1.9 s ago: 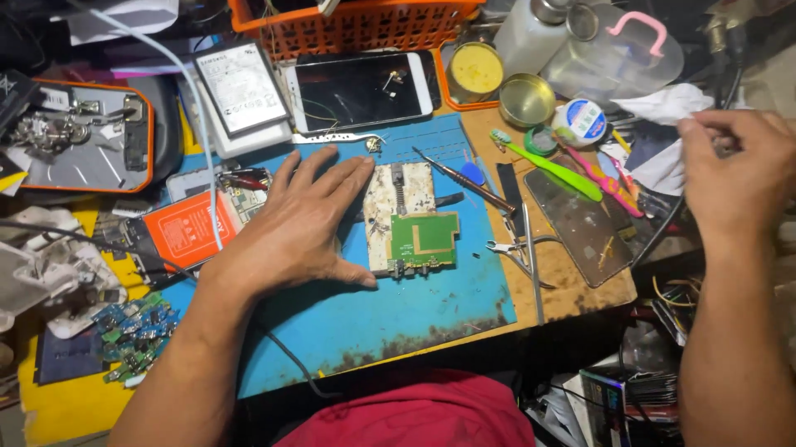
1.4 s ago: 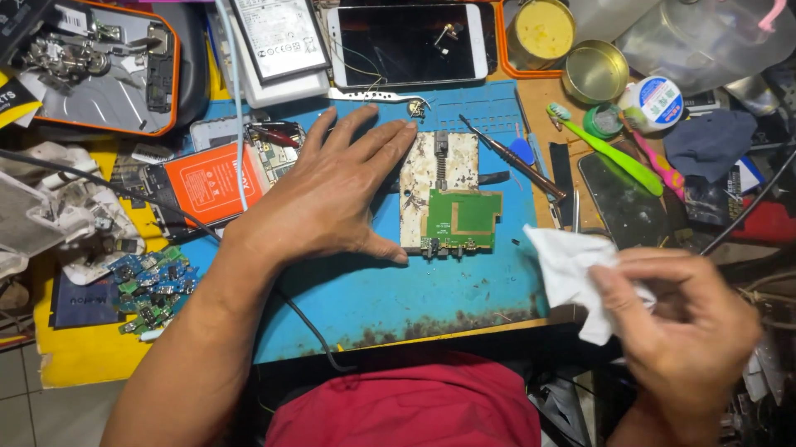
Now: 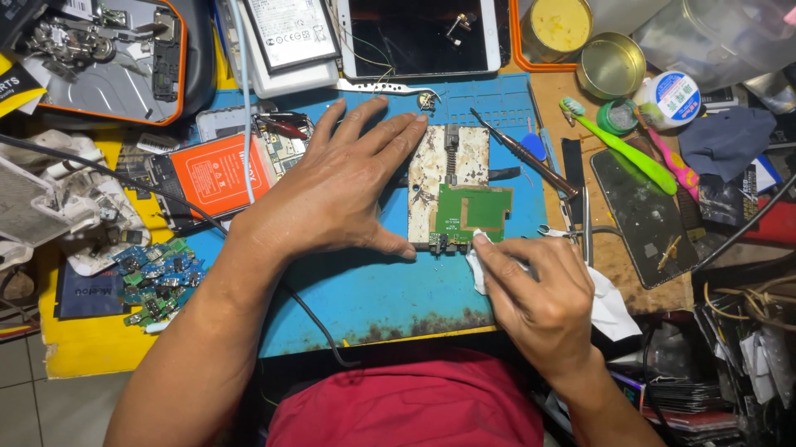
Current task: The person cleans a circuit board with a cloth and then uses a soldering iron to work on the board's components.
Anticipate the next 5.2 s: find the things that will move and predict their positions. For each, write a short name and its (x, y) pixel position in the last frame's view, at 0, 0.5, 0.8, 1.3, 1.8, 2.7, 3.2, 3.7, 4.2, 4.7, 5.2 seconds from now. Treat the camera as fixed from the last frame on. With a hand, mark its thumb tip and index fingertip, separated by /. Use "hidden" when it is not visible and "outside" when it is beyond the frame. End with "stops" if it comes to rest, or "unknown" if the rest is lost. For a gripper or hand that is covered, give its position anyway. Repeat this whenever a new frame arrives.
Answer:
white tissue cloth: (572, 292) (562, 291) (564, 283) (563, 287) (561, 287) (552, 277) (518, 265) (520, 264) (523, 257) (527, 274) (636, 255)
right hand: (482, 255)/(478, 239) (499, 255)/(502, 242) (485, 258)/(482, 248) (483, 261)/(483, 254) (497, 262)/(490, 254) (489, 254)/(477, 238) (502, 251)/(502, 233) (511, 251)/(502, 241) (517, 250)/(516, 235) (526, 272)/(520, 263) (557, 263)/(567, 246)

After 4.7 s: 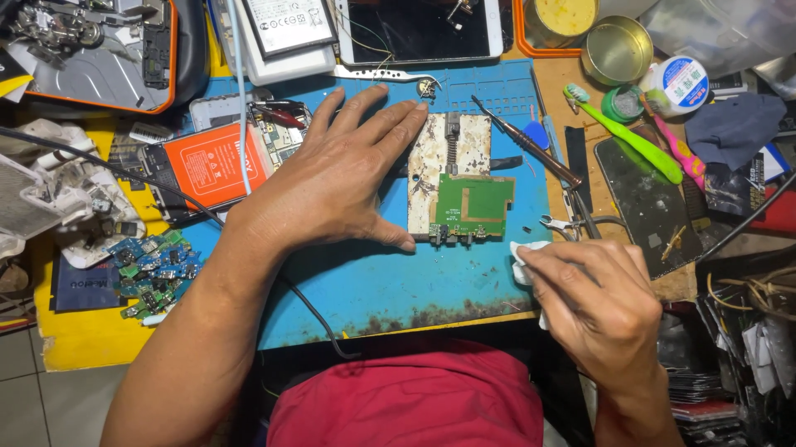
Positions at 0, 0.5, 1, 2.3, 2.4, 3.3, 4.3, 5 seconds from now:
white tissue cloth: (530, 264) (641, 245) (641, 245) (641, 245) (641, 245) (629, 229) (577, 269) (429, 259)
right hand: (528, 262)/(522, 253) (560, 253)/(570, 235) (490, 273)/(497, 269) (650, 340)/(652, 343) (658, 355)/(664, 354) (629, 236)/(638, 213) (562, 258)/(567, 255) (457, 281)/(429, 254)

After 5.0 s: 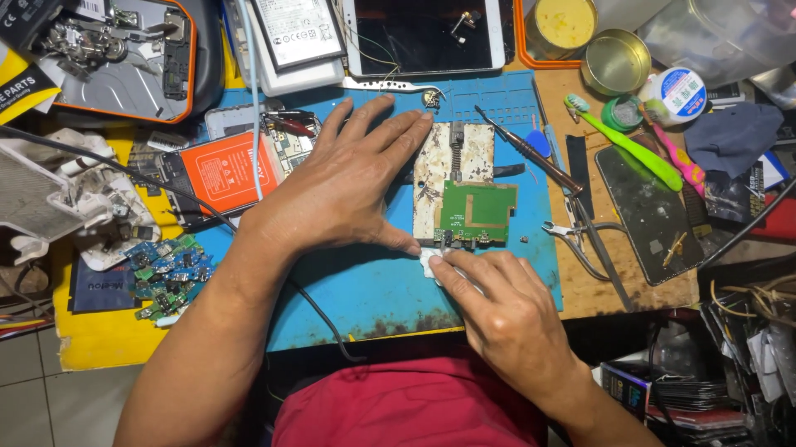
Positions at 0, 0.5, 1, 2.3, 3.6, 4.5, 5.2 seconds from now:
white tissue cloth: (433, 262) (493, 274) (515, 268) (517, 260) (609, 313) (695, 195) (695, 195)
right hand: (460, 283)/(433, 257) (521, 294)/(501, 270) (545, 288)/(523, 266) (528, 272)/(505, 253) (623, 323)/(611, 317) (513, 259)/(524, 203) (499, 251)/(510, 188)

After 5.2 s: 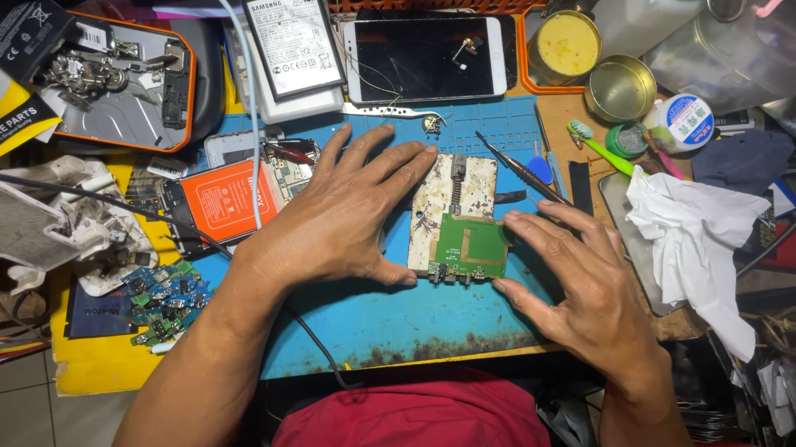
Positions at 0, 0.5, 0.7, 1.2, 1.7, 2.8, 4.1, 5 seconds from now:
white tissue cloth: (694, 242) (694, 242) (694, 242) (694, 242) (694, 242) (657, 245) (791, 157) (791, 157)
right hand: (500, 280)/(510, 218) (496, 281)/(509, 216) (496, 283)/(507, 216) (500, 281)/(512, 221) (565, 275)/(592, 227) (616, 265)/(640, 229) (660, 347)/(661, 341) (643, 211)/(645, 189)

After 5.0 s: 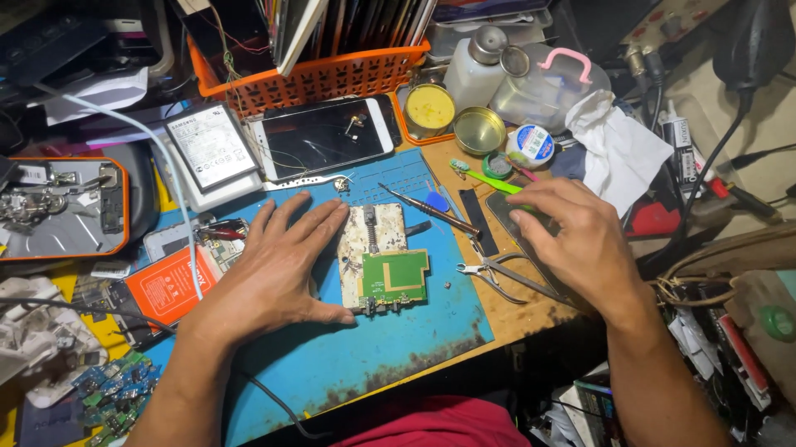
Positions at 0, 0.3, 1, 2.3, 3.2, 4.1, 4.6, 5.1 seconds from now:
flat black strip with gold marks: (478, 221) (478, 221) (476, 220) (438, 114) (413, 304) (412, 304) (418, 305) (472, 271)
right hand: (515, 217)/(510, 199) (473, 192)/(467, 181) (467, 208)/(480, 198) (445, 109)/(438, 108) (418, 311)/(412, 306) (410, 319)/(404, 311) (418, 319)/(410, 312) (476, 272)/(472, 265)

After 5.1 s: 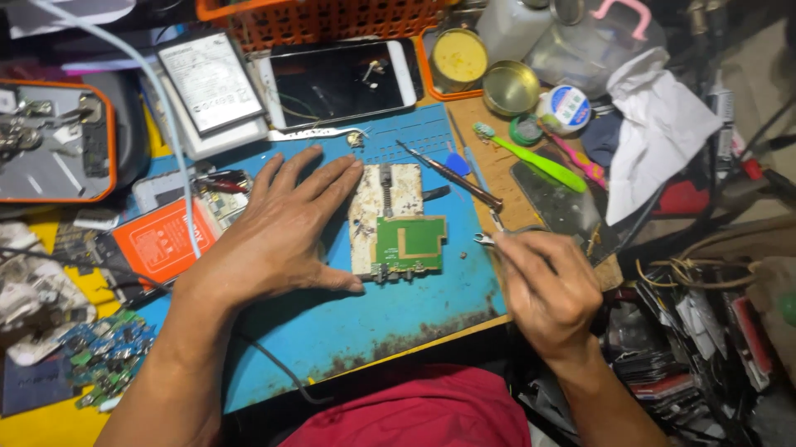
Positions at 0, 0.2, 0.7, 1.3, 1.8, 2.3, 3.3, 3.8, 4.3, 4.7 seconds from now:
flat black strip with gold marks: (493, 243) (508, 238) (551, 221) stops
left hand: (361, 297)/(360, 164) (356, 298)/(362, 167) (331, 288)/(355, 163) (334, 288)/(359, 165) (335, 285)/(359, 159) (719, 362)/outside outside outside outside outside
right hand: (501, 245)/(499, 237) (541, 225)/(530, 207) outside outside outside outside outside outside outside outside

